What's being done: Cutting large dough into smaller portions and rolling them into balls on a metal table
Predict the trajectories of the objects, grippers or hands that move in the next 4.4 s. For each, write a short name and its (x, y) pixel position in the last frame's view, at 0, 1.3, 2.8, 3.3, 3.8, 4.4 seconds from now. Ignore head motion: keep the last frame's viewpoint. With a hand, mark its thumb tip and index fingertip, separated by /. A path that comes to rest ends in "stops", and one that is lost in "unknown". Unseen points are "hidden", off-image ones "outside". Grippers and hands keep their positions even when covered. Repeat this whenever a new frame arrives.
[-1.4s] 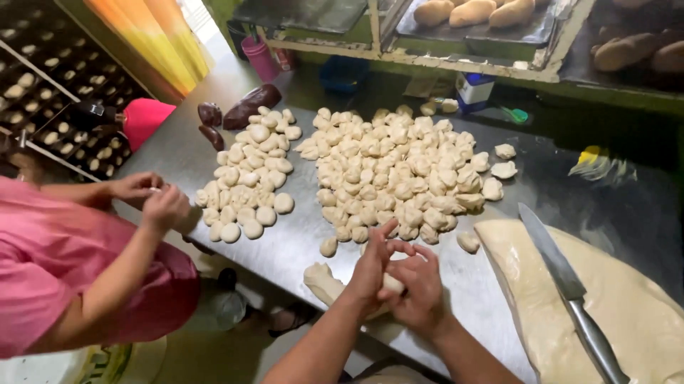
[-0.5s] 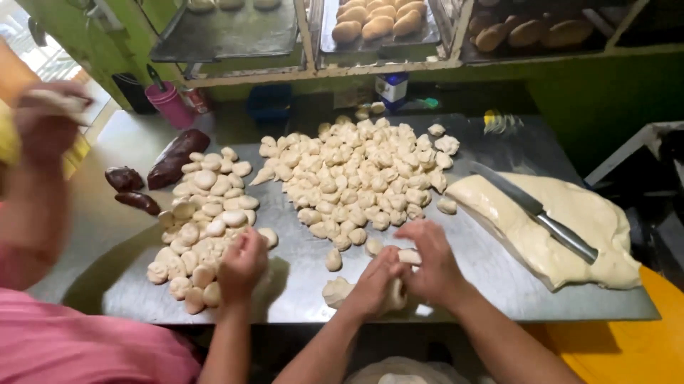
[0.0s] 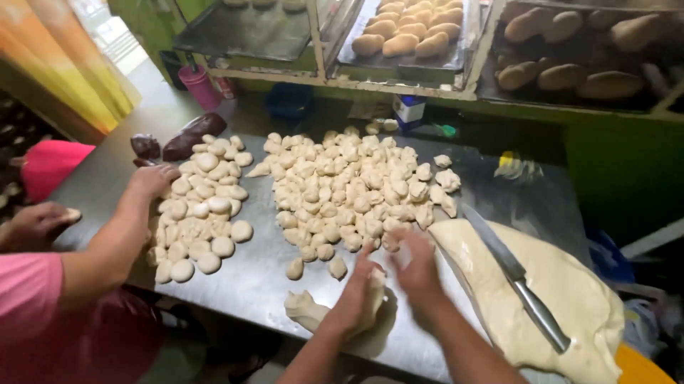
strip of dough: (340, 311) (316, 330) (242, 358) (305, 341) (247, 347) outside
left hand: (368, 269)/(377, 249) (323, 328)/(327, 325) (212, 295)/(248, 278) (293, 311)/(310, 318) (239, 312)/(263, 325) (194, 348)/(238, 322)
right hand: (387, 249)/(390, 238) (300, 263)/(320, 256) (223, 340)/(234, 298) (265, 274)/(269, 232) (233, 370)/(231, 331) outside

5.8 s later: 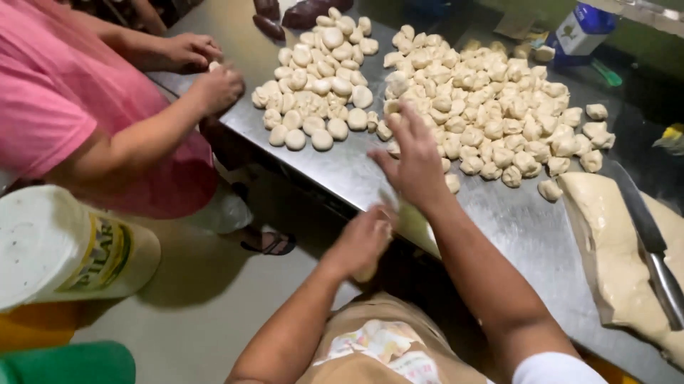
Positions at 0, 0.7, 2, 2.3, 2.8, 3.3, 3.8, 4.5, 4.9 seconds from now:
large steel kitchen knife: (652, 243) (652, 243) (652, 243) (652, 243) (652, 243) (652, 243) (652, 243) (642, 234) (665, 264)
strip of dough: (372, 251) (385, 206) (322, 238) (327, 244) (439, 298) (398, 259) (401, 362) (519, 333) hidden
left hand: (394, 228)/(388, 219) (391, 194)/(397, 211) (309, 199)/(333, 195) (339, 208)/(359, 226) (446, 290)/(441, 280) (386, 237)/(396, 241) (408, 351)/(403, 352) (531, 349)/(529, 351) (584, 313)/(582, 285)
right hand: (361, 158)/(383, 121) (369, 146)/(381, 139) (304, 238)/(322, 229) (311, 256)/(319, 226) (400, 196)/(404, 179) (414, 271)/(397, 235) (398, 203)/(433, 181) (638, 273)/(658, 258) (666, 291)/(673, 262)

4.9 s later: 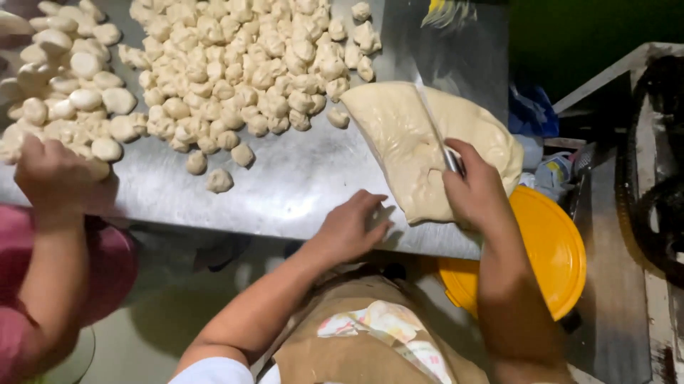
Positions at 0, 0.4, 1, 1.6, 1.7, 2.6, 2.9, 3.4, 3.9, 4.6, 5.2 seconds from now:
large steel kitchen knife: (440, 144) (384, 123) (372, 121) (410, 240) (423, 217) (455, 124) stops
wedge-shaped strip of dough: hidden hidden (369, 94) (322, 70) (312, 96) (320, 194) (324, 178) (324, 178) (325, 198) (314, 204) (253, 223)
left hand: (387, 221)/(385, 194) (368, 93)/(365, 83) (363, 99)/(359, 89) (292, 76)/(272, 85) (289, 97)/(264, 108) (292, 185)/(294, 181) (290, 172)/(294, 169) (264, 170)/(274, 170) (272, 180)/(279, 170) (353, 245)/(351, 202) (224, 163)/(281, 187)
right hand: (443, 170)/(447, 138) (370, 148)/(400, 107) (360, 129)/(380, 96) (410, 271)/(415, 229) (426, 240)/(428, 197) unknown

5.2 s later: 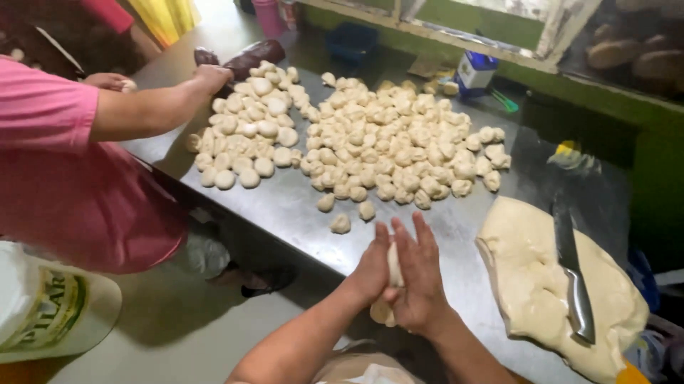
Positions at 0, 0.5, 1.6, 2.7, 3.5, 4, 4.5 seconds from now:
wedge-shaped strip of dough: (391, 279) (349, 309) (422, 345) (357, 303) (394, 294) outside (331, 289)
left hand: (382, 222)/(413, 257) (376, 273)/(375, 295) (446, 309)/(434, 307) (367, 246)/(385, 262) (379, 265)/(392, 283) outside (331, 274)/(344, 288)
right hand: (393, 292)/(400, 235) (355, 272)/(371, 281) (426, 234)/(438, 206) (336, 267)/(349, 272) (384, 284)/(393, 284) (369, 236)/(397, 227) (330, 280)/(335, 268)

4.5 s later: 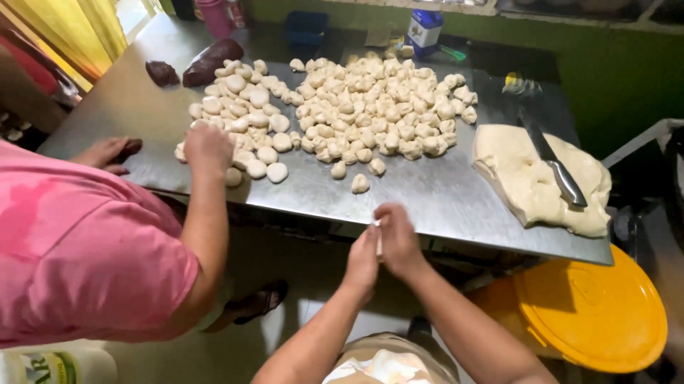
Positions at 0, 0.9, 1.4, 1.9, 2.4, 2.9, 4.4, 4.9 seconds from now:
large steel kitchen knife: (550, 159) (550, 159) (550, 159) (550, 159) (543, 163) (525, 153) (558, 163) (556, 171)
wedge-shaped strip of dough: (378, 237) (413, 237) (354, 226) (394, 245) hidden hidden hidden hidden
long strip of dough: hidden hidden hidden hidden hidden hidden (451, 181) (420, 217)
left hand: (371, 226)/(385, 236) (388, 213)/(395, 213) (352, 230)/(363, 246) (401, 246)/(397, 258) (482, 169)/(450, 164) (490, 143)/(484, 126) (433, 193)/(416, 160) (459, 240)/(452, 215)
right hand: (385, 220)/(379, 215) (404, 223)/(410, 223) (341, 209)/(352, 205) (400, 190)/(407, 161) (543, 187)/(560, 168) (524, 171)/(536, 157) (556, 190)/(564, 164) (525, 192)/(543, 161)

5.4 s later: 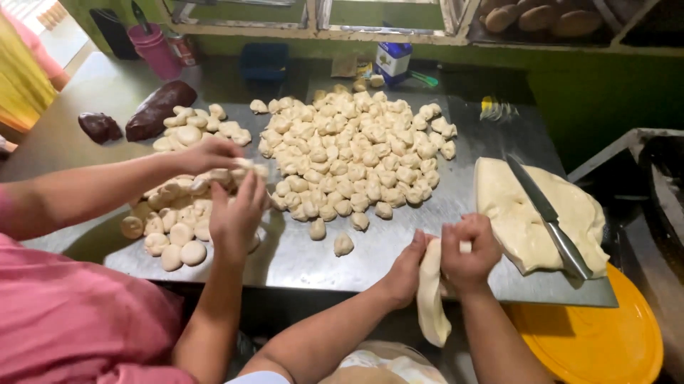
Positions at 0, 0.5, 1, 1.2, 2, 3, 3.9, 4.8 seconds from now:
long strip of dough: (432, 290) (453, 269) (440, 268) (434, 270) (410, 282) (463, 237) hidden hidden
left hand: (427, 233)/(450, 257) (458, 227)/(467, 222) (416, 224)/(419, 221) (433, 238)/(435, 245) (408, 244)/(426, 241) (467, 239)/(471, 233) (484, 243)/(486, 247) unknown
right hand: (443, 228)/(459, 244) (442, 209)/(453, 211) (440, 244)/(436, 240) (424, 217)/(434, 218) (400, 258)/(409, 238) (443, 198)/(455, 197) (451, 181)/(474, 175) (457, 173)/(463, 166)

